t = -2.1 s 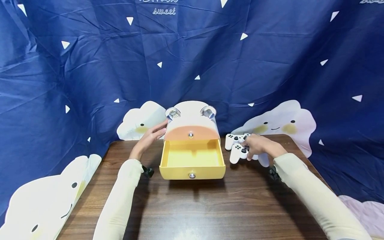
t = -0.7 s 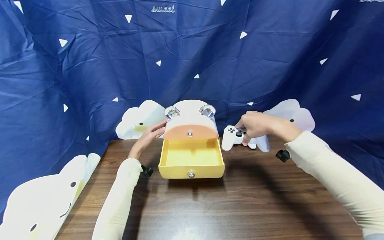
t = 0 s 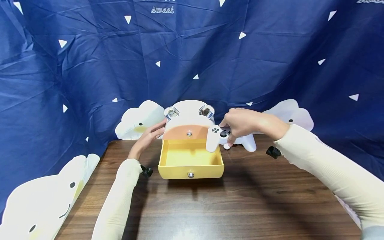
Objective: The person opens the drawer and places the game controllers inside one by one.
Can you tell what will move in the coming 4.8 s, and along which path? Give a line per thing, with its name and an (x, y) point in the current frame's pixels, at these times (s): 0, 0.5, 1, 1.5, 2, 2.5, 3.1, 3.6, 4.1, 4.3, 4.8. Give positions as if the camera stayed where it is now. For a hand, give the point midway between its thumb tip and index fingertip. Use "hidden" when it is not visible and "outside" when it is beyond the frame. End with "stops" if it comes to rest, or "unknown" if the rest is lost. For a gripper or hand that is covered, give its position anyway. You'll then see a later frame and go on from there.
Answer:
white game controller: (231, 135) (220, 138) (207, 142) (198, 147) (196, 148) (196, 151) stops
right hand: (231, 141) (223, 141) (210, 146) (200, 152) (198, 152) (198, 155) (199, 157) (201, 154) (201, 154) (200, 151) (204, 144)

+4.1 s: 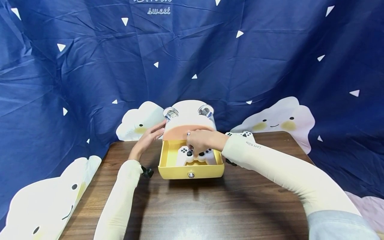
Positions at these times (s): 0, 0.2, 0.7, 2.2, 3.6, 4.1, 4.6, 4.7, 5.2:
yellow drawer: (191, 170) (191, 170) (191, 170) (191, 170) (190, 170) (191, 169) (190, 165) (190, 163) (190, 151)
right hand: (200, 154) (200, 150) (203, 143) (203, 169) (194, 179) (191, 177) (191, 172) (191, 170) (192, 157)

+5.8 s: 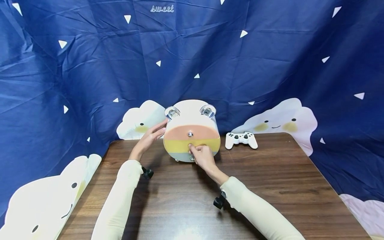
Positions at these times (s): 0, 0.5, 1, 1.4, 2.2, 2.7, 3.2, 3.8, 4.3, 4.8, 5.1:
pale green drawer: (191, 157) (191, 157) (191, 157) (191, 157) (192, 157) (192, 158) (193, 159) (193, 167) (193, 173) (193, 177) (193, 178)
right hand: (194, 150) (194, 149) (195, 154) (199, 159) (196, 161) (195, 161) (195, 165) (195, 175) (196, 182) (196, 188) (195, 188)

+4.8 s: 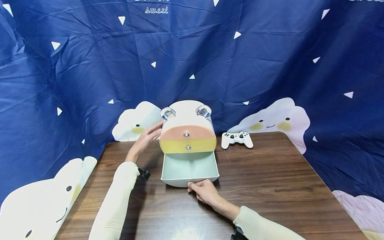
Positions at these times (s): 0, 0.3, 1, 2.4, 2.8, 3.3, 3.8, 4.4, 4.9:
right hand: (193, 188) (192, 188) (193, 189) (235, 144) (241, 135) (238, 134) (239, 135) (239, 139) (240, 144)

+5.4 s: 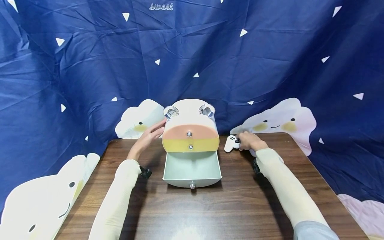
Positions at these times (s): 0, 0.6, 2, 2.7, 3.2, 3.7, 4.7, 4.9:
white game controller: (242, 143) (244, 143) (247, 142) (241, 144) (233, 148) (223, 152) (203, 156) (199, 158)
right hand: (243, 145) (246, 145) (250, 146) (244, 149) (234, 155) (226, 158) (206, 161) (202, 162)

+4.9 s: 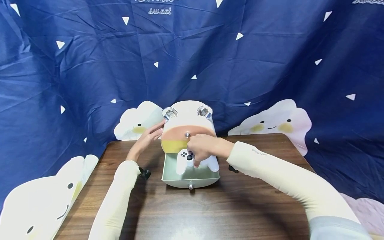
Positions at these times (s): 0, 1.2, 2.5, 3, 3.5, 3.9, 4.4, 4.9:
white game controller: (197, 158) (192, 166) stops
right hand: (200, 162) (195, 167) (199, 159) (203, 159) (201, 175) (197, 186) (199, 193) (197, 191)

